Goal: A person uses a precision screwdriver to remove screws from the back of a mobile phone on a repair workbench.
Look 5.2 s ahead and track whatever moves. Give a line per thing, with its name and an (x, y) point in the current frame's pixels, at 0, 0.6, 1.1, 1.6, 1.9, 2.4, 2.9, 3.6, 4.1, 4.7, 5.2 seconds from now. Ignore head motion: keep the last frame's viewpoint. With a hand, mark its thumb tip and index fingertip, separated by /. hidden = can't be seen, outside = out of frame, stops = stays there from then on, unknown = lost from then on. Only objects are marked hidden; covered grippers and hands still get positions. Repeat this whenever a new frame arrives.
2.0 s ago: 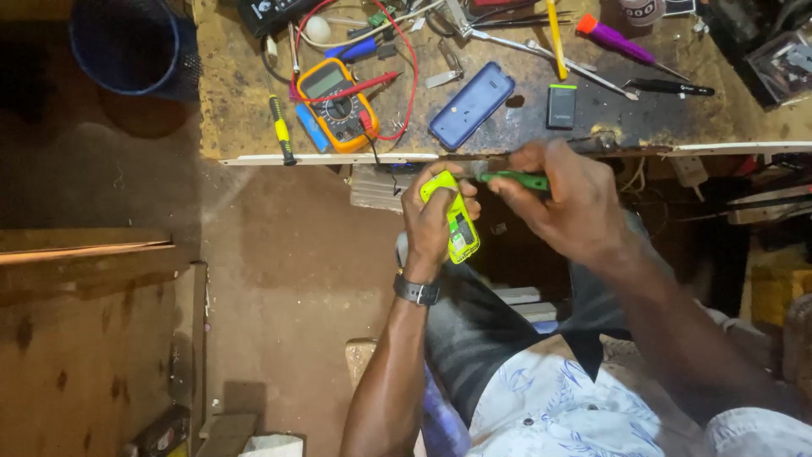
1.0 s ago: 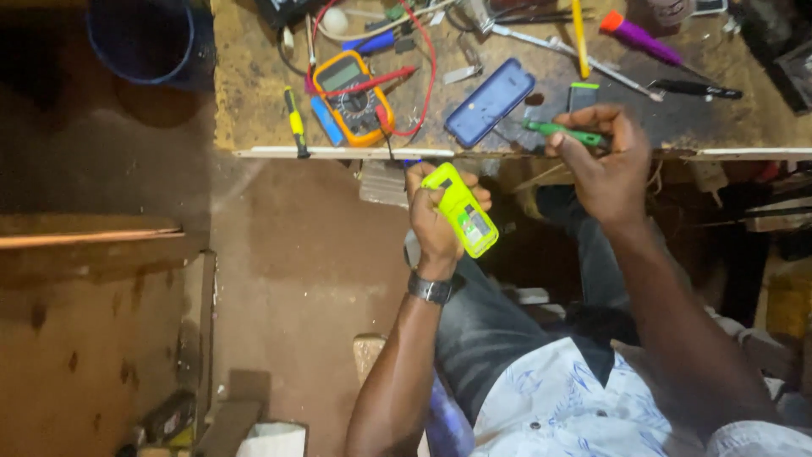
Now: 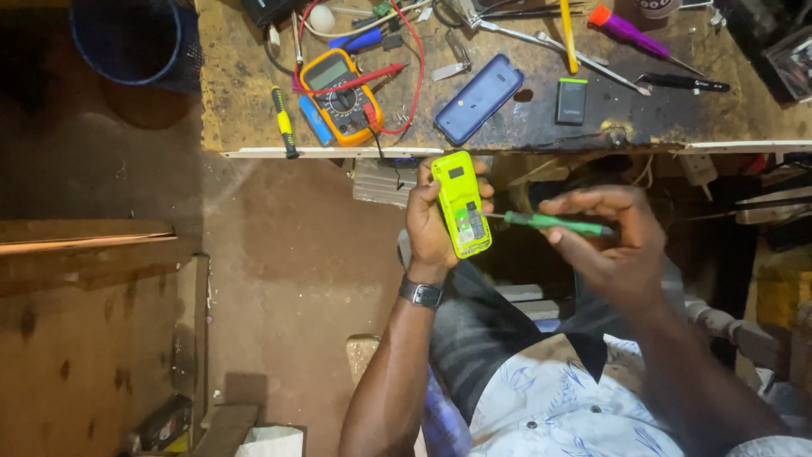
green precision screwdriver: (534, 221) (526, 222) (526, 221) (527, 220) (528, 220) (534, 222) (528, 224) (537, 227) (529, 233) (528, 231) (521, 238)
left hand: (439, 185)/(452, 165) (441, 183)/(462, 143) (435, 176)/(466, 145) (416, 172)/(470, 145) (435, 175)/(474, 147) (417, 178)/(472, 147) (418, 176)/(475, 146) (420, 178)/(476, 146) (419, 178)/(477, 149) (414, 179)/(477, 147) (420, 184)/(480, 150)
right hand: (546, 234)/(574, 204) (535, 237)/(558, 201) (534, 234)/(558, 199) (540, 229)/(563, 195) (543, 227)/(564, 195) (545, 231)/(571, 197) (537, 235)/(562, 204) (541, 235)/(564, 207) (534, 244)/(556, 216) (537, 243)/(559, 212) (531, 258)/(528, 236)

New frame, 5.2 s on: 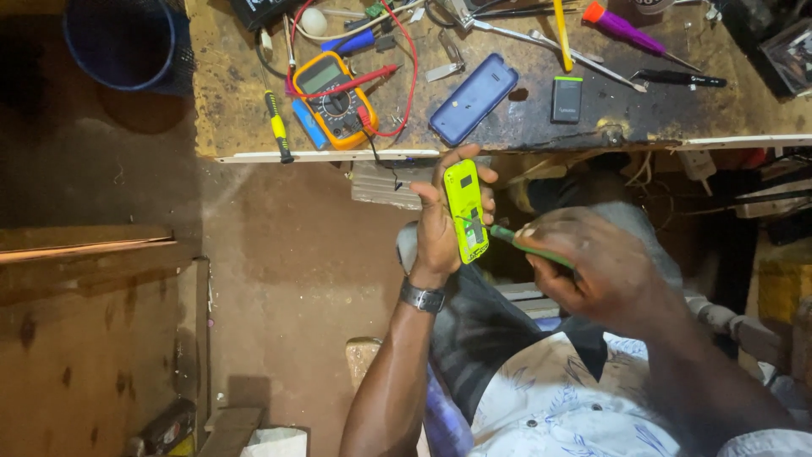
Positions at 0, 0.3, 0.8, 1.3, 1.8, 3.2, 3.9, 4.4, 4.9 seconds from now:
lime green mobile phone: (466, 211) (466, 212) (467, 212) (463, 212) (456, 211) (456, 211) (482, 217) (483, 216) (466, 200)
green precision screwdriver: (518, 240) (511, 239) (512, 238) (512, 232) (506, 228) (499, 232) (518, 131) (505, 126) (542, 167)
left hand: (414, 187)/(475, 152) (410, 188)/(475, 153) (416, 188)/(478, 152) (405, 189)/(472, 153) (393, 190)/(462, 148) (398, 190)/(460, 151) (474, 190)/(482, 182) (485, 200)/(490, 186) (463, 187)/(466, 173)
right hand: (528, 260)/(524, 238) (527, 262)/(516, 240) (528, 264)/(518, 239) (518, 254)/(526, 226) (506, 242)/(514, 216) (495, 239)/(511, 219) (520, 133)/(540, 122) (513, 123)/(530, 113) (553, 165)/(576, 153)

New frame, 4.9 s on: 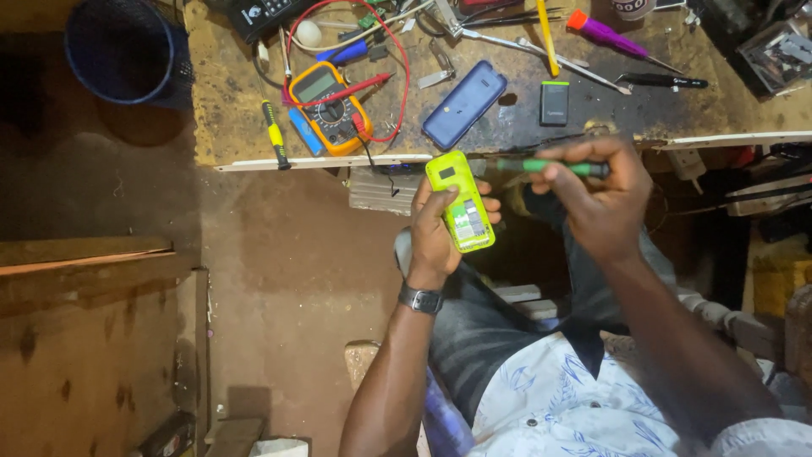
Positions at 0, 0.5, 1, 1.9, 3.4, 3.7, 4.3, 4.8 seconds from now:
green precision screwdriver: (533, 166) (554, 190) (554, 192) (556, 192) (562, 200) (559, 209) (551, 212) (541, 213)
left hand: (458, 188)/(460, 174) (460, 188)/(463, 174) (464, 190)/(463, 173) (481, 189)/(471, 176) (479, 188)/(465, 166) (463, 180)/(466, 173) stops
right hand: (543, 164)/(565, 152) (573, 186)/(599, 171) (572, 188)/(600, 171) (573, 190)/(595, 171) (578, 209)/(610, 193) (569, 226)/(598, 205) (563, 234)/(586, 210) (550, 224)/(558, 221)

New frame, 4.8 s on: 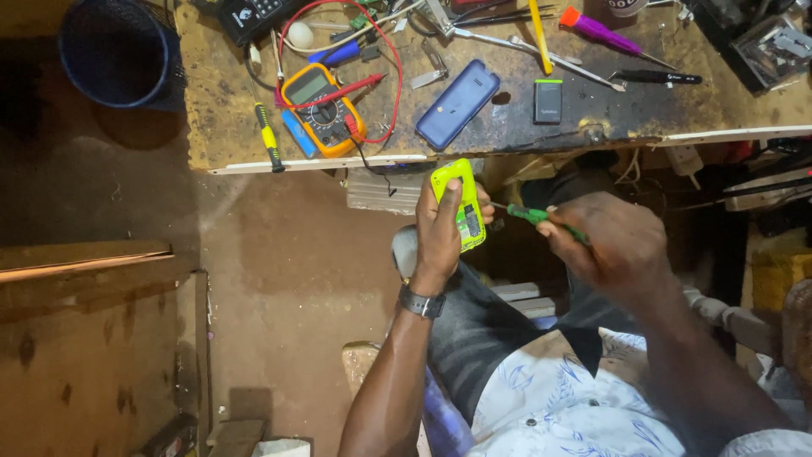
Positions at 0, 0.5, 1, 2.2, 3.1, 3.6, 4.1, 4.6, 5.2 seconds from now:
lime green mobile phone: (461, 204) (457, 204) (448, 205) (443, 207) (446, 201) (454, 201) stops
green precision screwdriver: (535, 216) (523, 211) (507, 206) (495, 200) (512, 121) (511, 119) (535, 160) (518, 244) (514, 247)
left hand: (453, 183)/(462, 177) (448, 177)/(458, 181) (438, 178)/(448, 181) (429, 179)/(438, 181) (408, 174)/(450, 170) (422, 175)/(458, 169) (415, 175)/(463, 167) (427, 178)/(466, 170) (423, 174)/(468, 167)
right hand: (544, 227)/(553, 223) (524, 218)/(534, 203) (501, 205)/(512, 194) (484, 205)/(502, 195) (518, 123)/(534, 119) (520, 120)/(536, 115) (546, 166)/(567, 160) (517, 258)/(541, 248) (520, 258)/(534, 246)

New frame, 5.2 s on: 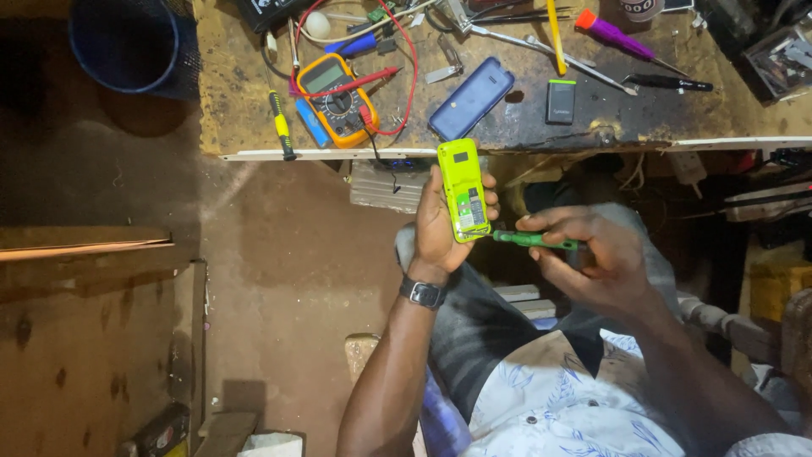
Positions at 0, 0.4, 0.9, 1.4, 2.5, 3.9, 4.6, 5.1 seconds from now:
green precision screwdriver: (523, 239) (526, 242) (520, 244) (519, 247) (519, 246) (526, 253) (547, 260) (554, 241)
left hand: (433, 166)/(478, 161) (412, 173)/(479, 159) (408, 174)/(483, 160) (406, 177)/(481, 166) (424, 173)/(483, 153) (414, 179)/(486, 155) (419, 182)/(493, 161) (455, 186)/(487, 163)
right hand: (528, 250)/(543, 238) (533, 256)/(544, 242) (523, 257)/(537, 245) (516, 259)/(527, 252) (526, 261)/(536, 247) (530, 265)/(540, 255) (549, 271)/(560, 263) (551, 254)/(573, 248)

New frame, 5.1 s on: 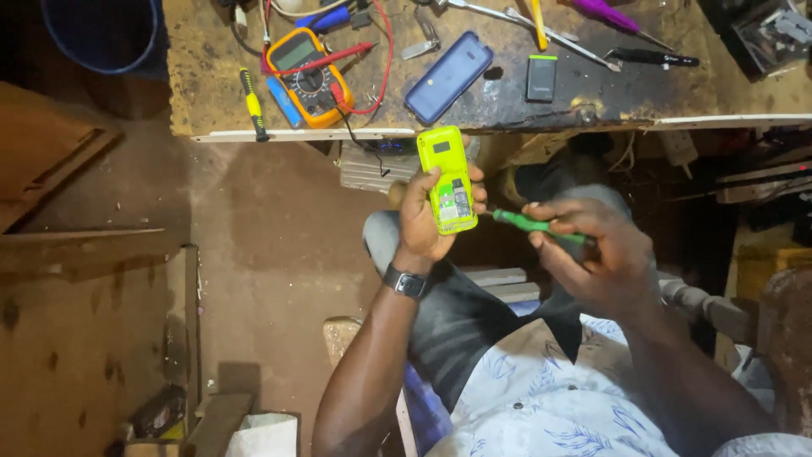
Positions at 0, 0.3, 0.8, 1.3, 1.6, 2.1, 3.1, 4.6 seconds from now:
lime green mobile phone: (448, 180) (457, 181) (460, 180) (462, 177) stops
green precision screwdriver: (524, 222) (529, 203) (528, 201) (538, 197) (535, 196) (545, 200) (519, 232) (514, 232)
left hand: (431, 166)/(465, 143) (437, 163)/(468, 157) (462, 179)/(466, 157) (466, 174)/(466, 151) (465, 173)/(466, 149) (463, 173)/(466, 149) (406, 163)/(474, 152) (410, 163)/(476, 153)
right hand: (522, 235)/(543, 229) (527, 215)/(550, 208) (531, 209)/(548, 200) (543, 207)/(562, 199) (538, 206)/(557, 195) (546, 210)/(569, 203) (526, 246)/(540, 231) (517, 247)/(524, 234)

